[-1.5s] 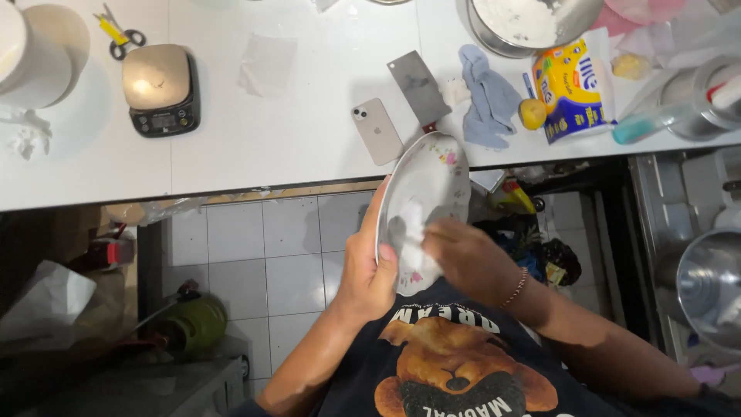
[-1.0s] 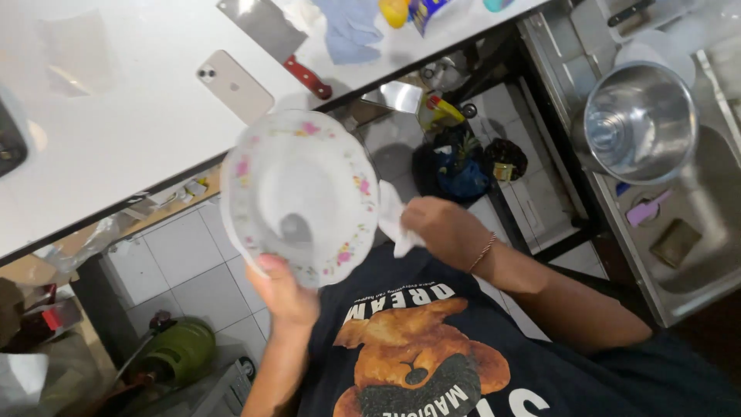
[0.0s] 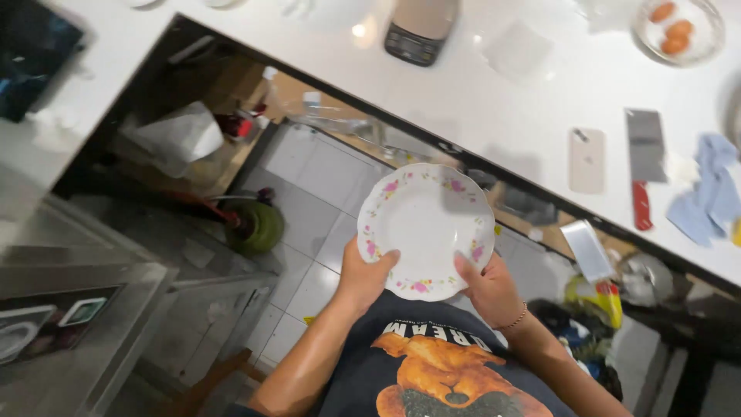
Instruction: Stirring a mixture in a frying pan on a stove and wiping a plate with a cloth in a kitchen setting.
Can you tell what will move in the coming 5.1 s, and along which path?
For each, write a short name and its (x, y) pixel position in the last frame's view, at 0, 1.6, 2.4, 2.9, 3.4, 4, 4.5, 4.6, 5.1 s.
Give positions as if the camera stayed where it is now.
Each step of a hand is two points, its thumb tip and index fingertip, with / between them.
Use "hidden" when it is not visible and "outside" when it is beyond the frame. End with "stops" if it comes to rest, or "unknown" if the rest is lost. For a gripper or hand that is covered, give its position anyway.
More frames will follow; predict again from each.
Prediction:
white floral plate: (425, 232) hidden (375, 70) stops
left hand: (400, 254)/(390, 232) outside (87, 13)/(77, 34) (133, 30)/(122, 51) (152, 51)/(143, 67) (144, 43)/(136, 59) (142, 22)/(129, 37) (141, 20)/(120, 32) (154, 9)/(138, 24)
right hand: (466, 258)/(454, 245) outside outside outside outside outside outside outside outside

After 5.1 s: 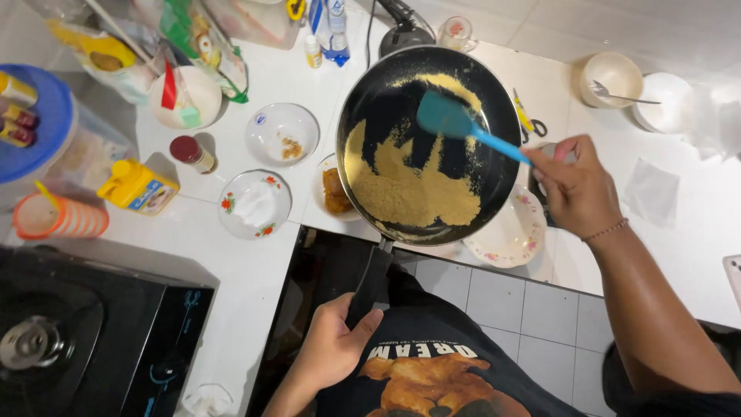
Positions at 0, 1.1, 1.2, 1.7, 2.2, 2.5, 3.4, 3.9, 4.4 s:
black frying pan: (428, 146) (562, 185) (573, 191) (596, 199) (552, 208) (517, 207) (420, 214) (499, 188) (512, 201)
blue silicone spatula: (472, 130) (681, 156) (671, 146) (653, 168) (627, 208) (664, 163) (544, 88) (580, 133) (555, 171)
white plastic tub: (466, 116) (466, 116) (466, 116) (466, 116) (466, 116) (466, 116) (458, 95) (463, 106) (463, 106)
left hand: (380, 308)/(360, 328) (523, 333)/(505, 354) (542, 342)/(526, 365) (571, 361)/(549, 388) (535, 359)/(514, 389) (515, 362)/(502, 395) (450, 374)/(442, 400) (518, 330)/(512, 357) (542, 338)/(551, 364)
right hand: (544, 174)/(527, 155) (734, 196)/(693, 167) (699, 192)/(664, 158) (682, 188)/(650, 170) (673, 198)/(644, 196) (652, 199)/(637, 185) (505, 106)/(517, 110) (618, 112)/(593, 118) (595, 159)/(571, 156)

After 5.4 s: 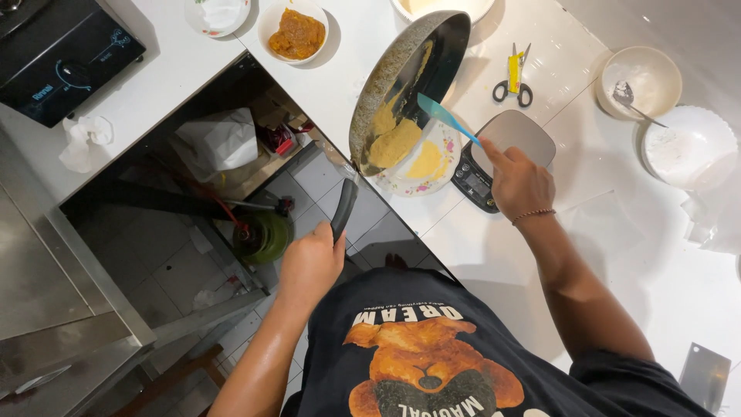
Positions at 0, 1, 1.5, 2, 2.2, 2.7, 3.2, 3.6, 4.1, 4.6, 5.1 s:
black frying pan: (408, 93) (408, 99) (406, 107) (401, 111) (404, 111) (402, 109) (404, 104) (395, 97) (400, 98) (406, 95) (404, 102)
blue silicone spatula: (449, 120) (441, 116) (436, 131) (436, 129) (431, 122) (439, 122) (434, 134) (405, 157) (409, 179) (407, 192) (401, 190)
left hand: (341, 233)/(328, 251) (347, 234)/(332, 252) (347, 242)/(332, 261) (345, 248)/(331, 267) (347, 252)/(331, 269) (344, 252)/(329, 270) (342, 246)/(328, 263) (336, 241)/(322, 261) (340, 239)/(326, 259) (350, 239)/(335, 258) (347, 241)/(332, 259)
right hand: (500, 160)/(483, 143) (485, 155)/(466, 138) (475, 169)/(459, 153) (474, 173)/(461, 154) (467, 171)/(459, 155) (473, 167)/(461, 149) (474, 178)/(461, 158) (450, 193)/(432, 178) (453, 204)/(435, 193) (441, 233)/(429, 217) (442, 235)/(428, 219)

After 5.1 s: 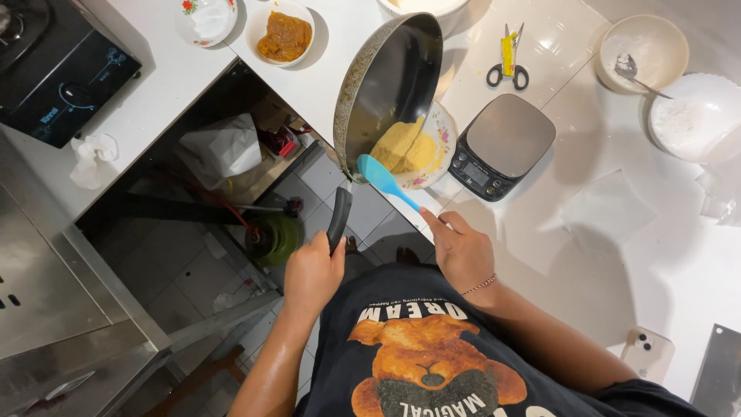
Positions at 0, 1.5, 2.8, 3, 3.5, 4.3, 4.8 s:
black frying pan: (388, 97) (400, 101) (394, 94) (402, 91) (422, 91) (405, 84) (415, 55)
blue silicone spatula: (391, 186) (389, 163) (439, 102) (446, 102) (446, 125) (463, 91) (418, 115)
left hand: (342, 241)/(328, 259) (343, 254)/(331, 273) (327, 253)/(314, 276) (325, 249)/(313, 274) (326, 237)/(317, 256) (317, 242)/(302, 249) (329, 223)/(314, 235)
right hand: (436, 228)/(420, 214) (419, 209)/(408, 192) (486, 146)/(471, 133) (482, 148)/(471, 136) (479, 155)/(466, 143) (525, 76)/(513, 80) (479, 126)/(465, 122)

